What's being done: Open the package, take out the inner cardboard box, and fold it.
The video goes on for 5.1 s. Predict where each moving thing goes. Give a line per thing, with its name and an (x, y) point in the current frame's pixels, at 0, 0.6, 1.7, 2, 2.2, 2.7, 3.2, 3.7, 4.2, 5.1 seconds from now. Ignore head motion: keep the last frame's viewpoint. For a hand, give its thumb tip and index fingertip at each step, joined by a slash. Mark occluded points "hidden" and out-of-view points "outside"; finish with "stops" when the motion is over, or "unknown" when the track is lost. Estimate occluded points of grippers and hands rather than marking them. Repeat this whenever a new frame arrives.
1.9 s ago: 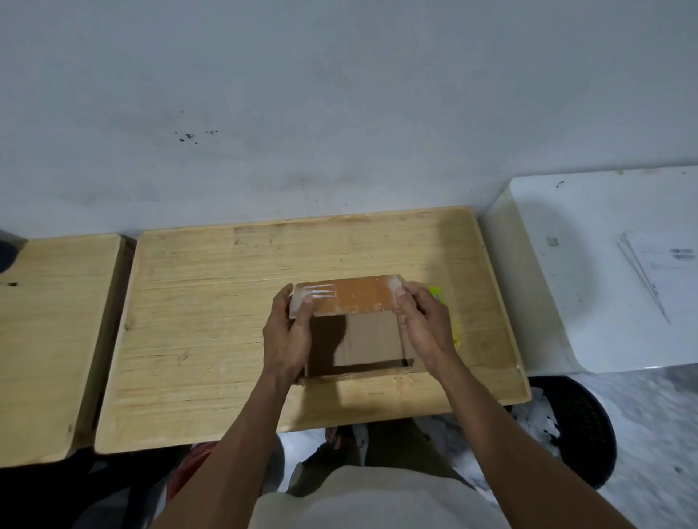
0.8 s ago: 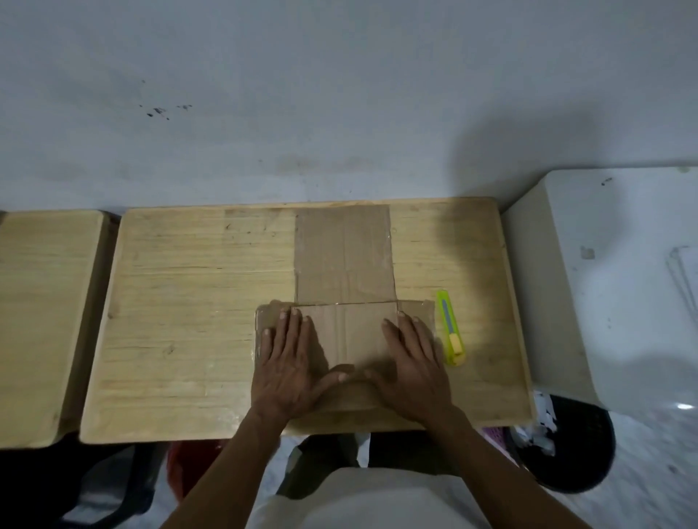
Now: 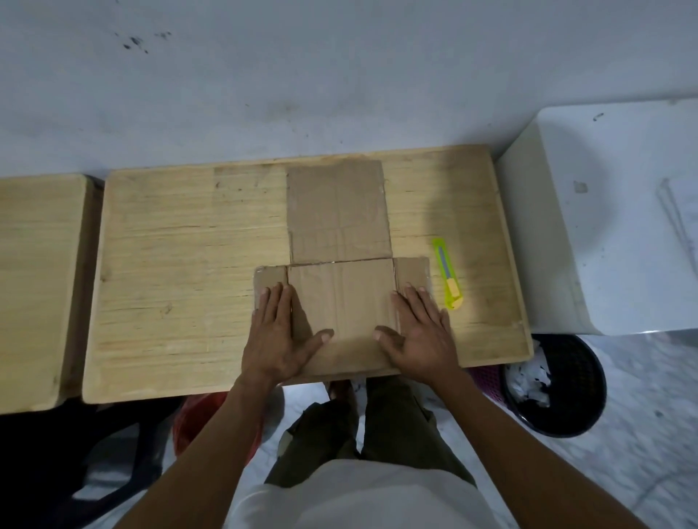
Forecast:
brown cardboard box: (341, 278) (342, 276) (341, 265) (341, 265) (340, 265) (342, 262) (341, 259) (341, 253) (347, 304) (342, 300)
left hand: (331, 332)/(282, 284) (295, 299)/(257, 287) (327, 315)/(314, 287) (328, 316)/(316, 288) (328, 315)/(317, 287) (306, 263)/(306, 257) (310, 270)/(282, 228) (276, 223)/(299, 230) (321, 237)/(326, 248) (332, 271)/(319, 238)
right hand: (378, 330)/(397, 290) (406, 302)/(429, 275) (358, 312)/(371, 285) (355, 317)/(369, 286) (356, 315)/(368, 284) (369, 261)/(371, 248) (354, 243)/(385, 211) (390, 216)/(406, 207) (372, 234)/(370, 235) (352, 274)/(367, 239)

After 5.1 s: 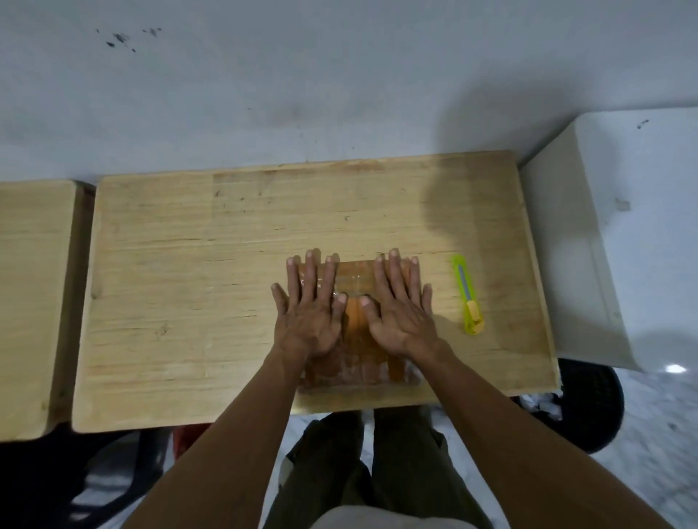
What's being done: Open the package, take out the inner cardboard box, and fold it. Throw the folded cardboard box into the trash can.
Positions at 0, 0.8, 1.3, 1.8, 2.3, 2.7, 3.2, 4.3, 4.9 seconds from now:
brown cardboard box: (353, 325) (351, 312) (350, 309) (351, 312) (351, 323) (381, 345) (552, 426) outside (658, 445)
left hand: (342, 292)/(328, 256) (334, 299)/(320, 267) (338, 301)/(318, 266) (335, 299)/(312, 271) (337, 302)/(311, 271) (359, 320)/(339, 284) (543, 383)/(548, 322) outside (653, 433)/(644, 396)
right hand: (364, 297)/(381, 257) (365, 292)/(382, 257) (363, 295)/(382, 258) (369, 295)/(398, 267) (371, 294)/(405, 263) (412, 312)/(435, 276) (617, 426)/(675, 401) outside (691, 468)/outside

